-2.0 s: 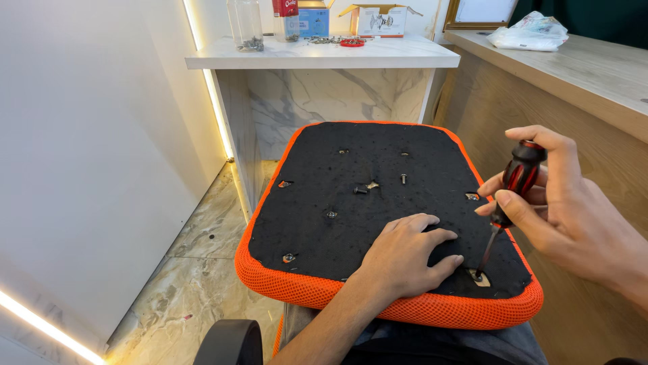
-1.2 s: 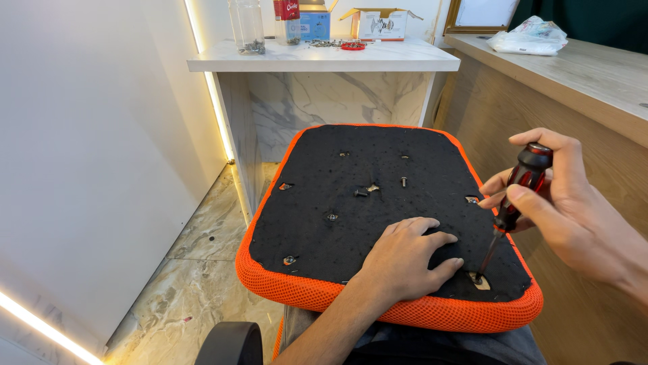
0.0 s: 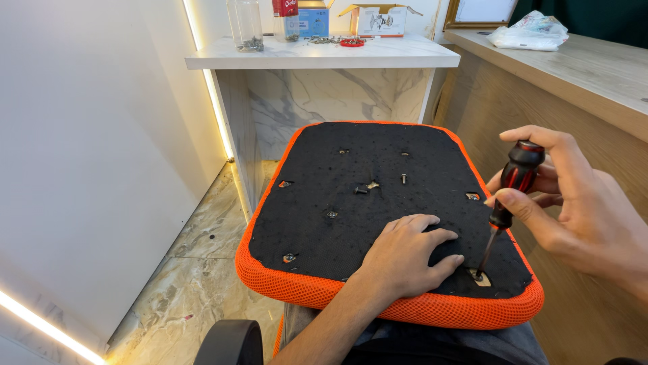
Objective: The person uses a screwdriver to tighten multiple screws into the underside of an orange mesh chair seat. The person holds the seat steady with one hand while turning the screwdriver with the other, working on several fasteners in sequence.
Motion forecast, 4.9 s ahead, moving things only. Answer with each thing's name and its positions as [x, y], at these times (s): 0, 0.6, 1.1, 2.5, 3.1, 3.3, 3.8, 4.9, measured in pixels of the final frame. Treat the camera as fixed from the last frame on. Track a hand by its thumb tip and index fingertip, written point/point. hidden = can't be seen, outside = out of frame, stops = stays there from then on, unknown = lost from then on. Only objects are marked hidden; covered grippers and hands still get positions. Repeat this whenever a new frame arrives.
red and black screwdriver: [509, 197] [513, 200] [517, 196] [509, 194] [509, 195] [511, 192] [509, 196] [529, 196]
right hand: [499, 194]/[512, 139] [496, 194]/[517, 144] [513, 173]/[519, 128] [498, 179]/[508, 127] [502, 191]/[501, 135] [504, 190]/[531, 145] [495, 185]/[519, 136] [530, 179]/[540, 142]

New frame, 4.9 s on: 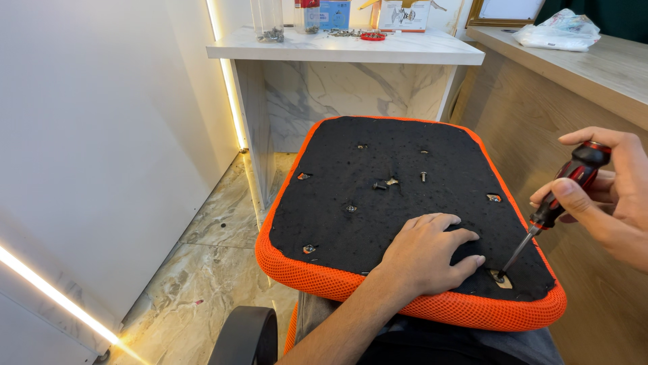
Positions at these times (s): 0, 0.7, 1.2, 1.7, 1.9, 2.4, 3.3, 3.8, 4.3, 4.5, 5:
red and black screwdriver: [558, 200] [571, 205] [583, 217] [557, 219] [565, 220] [581, 217] [500, 220] [509, 221] [529, 224] [543, 229] [567, 255]
orange mesh chair seat with black underside: [403, 209] [403, 208] [401, 208] [401, 208] [402, 207] [402, 207] [404, 207] [405, 206] [417, 212] [423, 220] [433, 243]
small metal screw: [500, 278] [501, 277] [499, 276] [497, 275] [499, 274] [583, 326] stops
left hand: [479, 265]/[471, 241] [480, 263]/[472, 239] [478, 262]/[471, 238] [478, 262]/[471, 238] [479, 261]/[470, 237] [467, 244]/[459, 216] [399, 207]/[365, 165] [344, 184]/[299, 166] [342, 196]/[302, 173] [343, 212]/[300, 184] [340, 245]/[293, 215]
right hand: [561, 182]/[573, 144] [639, 144]/[593, 157] outside/[617, 191] [625, 166]/[569, 218] [629, 151]/[593, 199] [638, 183]/[590, 193] [485, 209]/[506, 227] [495, 207]/[497, 229] [517, 215]/[519, 232] [528, 219]/[520, 239] [544, 236]/[549, 256]

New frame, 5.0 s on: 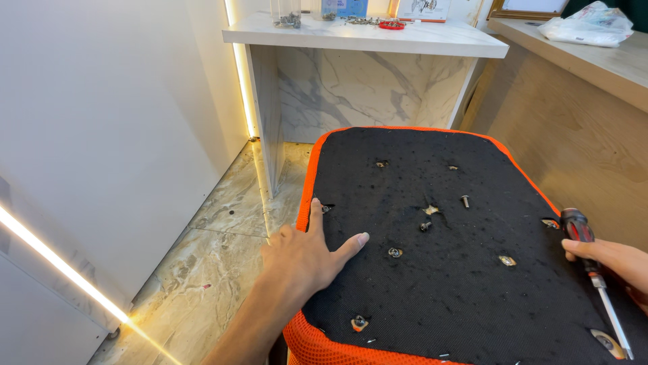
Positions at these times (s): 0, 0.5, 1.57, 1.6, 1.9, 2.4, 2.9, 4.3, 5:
red and black screwdriver: [590, 264] [594, 226] [606, 202] [606, 201] [591, 160] [597, 164] [604, 171] [599, 163] [607, 178]
small metal screw: [552, 224] [552, 224] [552, 224] [552, 224] [537, 205] [537, 206] [547, 213] [537, 195] [551, 218]
left hand: [361, 241]/[311, 206] [422, 246]/[396, 203] [532, 241]/[511, 217] [536, 243]/[515, 221] [546, 236]/[543, 218] [547, 240]/[554, 225] [543, 240]/[548, 221] [533, 232]/[524, 210] [537, 236]/[523, 214]
right hand: [568, 243]/[570, 263] [601, 198]/[566, 209] [630, 176]/[611, 174] [633, 173]/[613, 169] [588, 151]/[580, 143] [595, 145]/[595, 144] [605, 151]/[604, 151] [587, 152]/[616, 116] [605, 162]/[604, 167]

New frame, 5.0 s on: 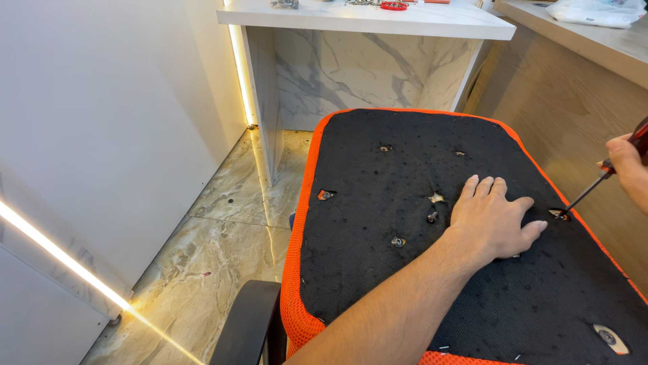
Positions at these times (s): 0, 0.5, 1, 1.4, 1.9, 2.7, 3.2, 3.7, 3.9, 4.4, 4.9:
red and black screwdriver: [614, 164] [613, 160] [621, 156] [634, 157] [629, 152] [614, 154] [624, 158] [621, 159] [612, 159] [617, 168] [611, 171]
small metal screw: [562, 215] [560, 214] [563, 215] [565, 214] [576, 216] [570, 215] [561, 212] [560, 213] [555, 211] [561, 216] [562, 216]
left hand: [542, 228]/[528, 204] [540, 226]/[526, 203] [542, 227]/[527, 201] [542, 224]/[526, 198] [538, 221]/[522, 198] [541, 225]/[524, 200] [540, 226]/[524, 201] [539, 243]/[523, 207] [505, 243]/[487, 200] [490, 227]/[480, 196] [484, 221]/[474, 193]
right hand: [613, 148]/[611, 153] [595, 153]/[597, 157] [613, 148]/outside [619, 151]/outside [611, 152]/outside [606, 161]/[644, 99] [614, 157]/outside [610, 152]/[625, 143] [606, 161]/[611, 163] [620, 161]/[617, 159] [616, 161]/[617, 163]

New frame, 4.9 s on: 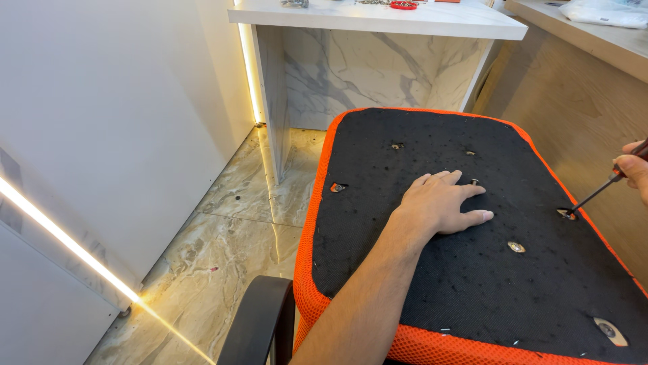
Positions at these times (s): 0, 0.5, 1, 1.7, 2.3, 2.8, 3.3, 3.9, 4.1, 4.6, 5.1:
red and black screwdriver: [620, 170] [633, 169] [625, 163] [629, 158] [632, 153] [611, 156] [624, 153] [611, 155] [637, 135] [572, 203] [604, 208]
left hand: [490, 218]/[480, 190] [481, 212]/[472, 185] [482, 208]/[471, 179] [483, 211]/[472, 183] [483, 212]/[471, 184] [484, 212]/[470, 184] [483, 212]/[470, 185] [486, 215]/[480, 189] [502, 245]/[509, 236] [510, 266]/[518, 250] [513, 265]/[510, 242]
right hand: [624, 161]/[626, 163] [629, 163]/[633, 165] [623, 161]/[615, 168] [620, 159]/[628, 142] [610, 160]/outside [593, 156]/[639, 103] [616, 154]/outside [597, 162]/[643, 97] [615, 137]/[644, 111] [590, 190]/[616, 178] outside/[623, 189]

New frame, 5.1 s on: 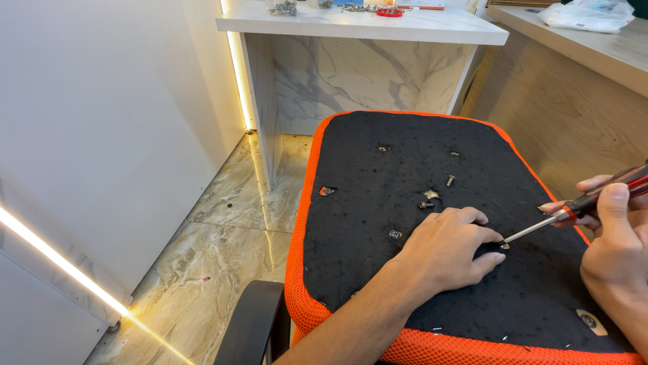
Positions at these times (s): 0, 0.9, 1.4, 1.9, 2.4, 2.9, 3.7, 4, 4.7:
red and black screwdriver: [582, 206] [582, 208] [585, 209] [557, 169] [552, 175] [536, 169] [533, 163] [530, 167] [531, 168]
right hand: [622, 187]/[598, 188] [626, 193]/[597, 201] [628, 200]/[599, 201] [554, 165]/[586, 101] [529, 173]/[583, 115] [521, 163]/[556, 101] [515, 158]/[543, 91] [514, 174]/[553, 112] [519, 174]/[550, 109]

